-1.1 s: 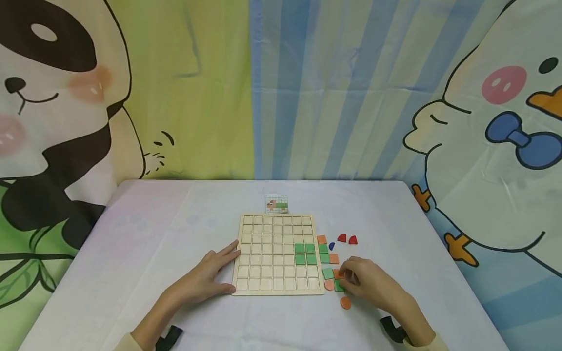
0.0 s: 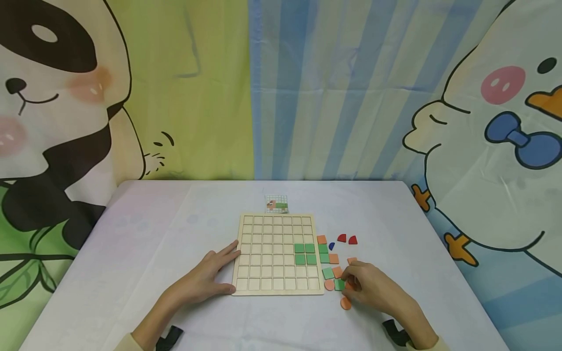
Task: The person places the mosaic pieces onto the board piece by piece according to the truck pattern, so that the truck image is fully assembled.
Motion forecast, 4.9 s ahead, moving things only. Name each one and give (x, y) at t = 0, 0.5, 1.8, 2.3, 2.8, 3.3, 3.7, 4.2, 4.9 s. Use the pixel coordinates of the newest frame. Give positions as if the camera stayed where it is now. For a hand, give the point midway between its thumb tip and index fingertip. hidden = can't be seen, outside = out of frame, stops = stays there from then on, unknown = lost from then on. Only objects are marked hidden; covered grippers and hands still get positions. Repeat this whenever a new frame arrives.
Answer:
green square tile: (339, 285) (338, 284) (308, 260) (300, 259) (294, 259) stops
right hand: (341, 292) (341, 289) (308, 266) (300, 265) (294, 264) (292, 264) (292, 263) (291, 264) (308, 258)

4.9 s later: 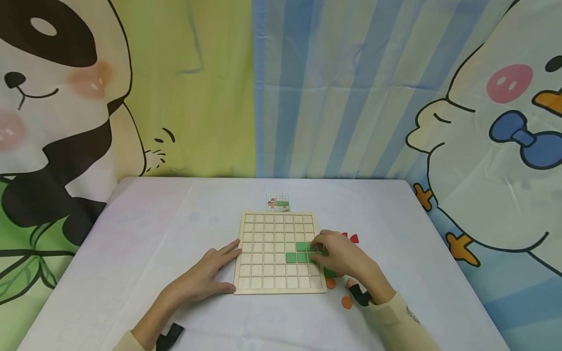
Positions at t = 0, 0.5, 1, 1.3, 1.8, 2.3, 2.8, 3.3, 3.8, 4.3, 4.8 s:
green square tile: hidden (326, 256) (326, 256) (326, 256) (326, 256) (327, 258) (327, 259) (327, 257) (325, 254) (316, 251) (306, 247)
right hand: (310, 256) (326, 254) (330, 259) (330, 260) (329, 260) (329, 262) (329, 262) (330, 260) (328, 259) (318, 257) (306, 253)

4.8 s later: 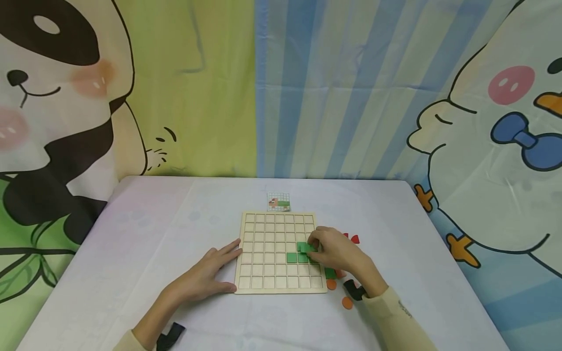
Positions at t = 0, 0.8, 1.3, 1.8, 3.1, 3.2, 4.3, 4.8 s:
green square tile: (306, 248) (293, 247) stops
right hand: (307, 253) (292, 251) (292, 250) (292, 250) (319, 243) (320, 244) (326, 252) (328, 253)

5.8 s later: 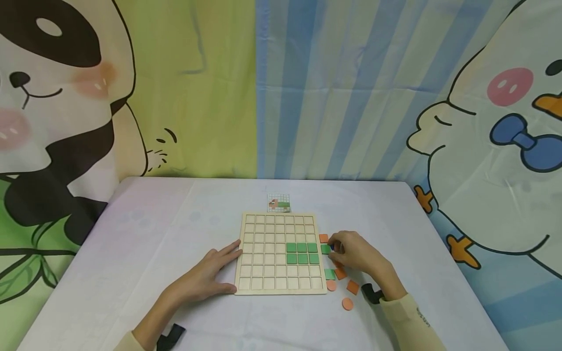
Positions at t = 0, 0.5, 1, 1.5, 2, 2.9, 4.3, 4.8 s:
green square tile: (326, 250) (326, 249) (326, 247) (321, 246) (311, 245) (296, 245) (282, 248) (281, 248)
right hand: (327, 254) (327, 254) (327, 251) (323, 250) (313, 250) (296, 249) (280, 251) (280, 252)

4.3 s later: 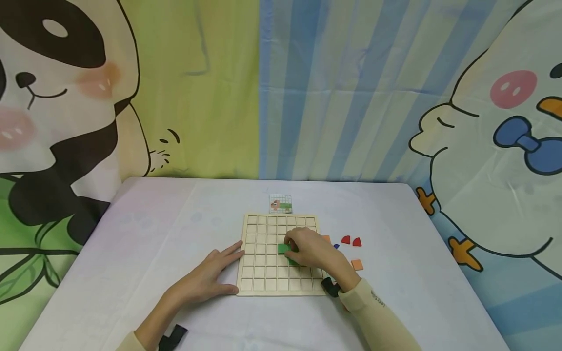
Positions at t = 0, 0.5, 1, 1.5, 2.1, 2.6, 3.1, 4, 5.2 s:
right hand: (283, 252) (283, 253) (285, 252) (301, 248) (320, 257) (329, 271) (333, 280) (334, 280) (330, 273)

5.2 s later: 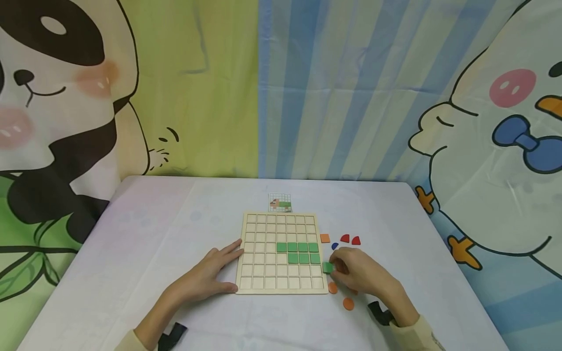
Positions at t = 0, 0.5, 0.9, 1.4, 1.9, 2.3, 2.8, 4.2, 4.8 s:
green square tile: (328, 267) (321, 264) (315, 262) (307, 259) (303, 257) (299, 255) (292, 254) (282, 257) (282, 257)
right hand: (330, 271) (322, 269) (317, 266) (307, 264) (303, 262) (299, 261) (292, 259) (283, 262) (290, 257)

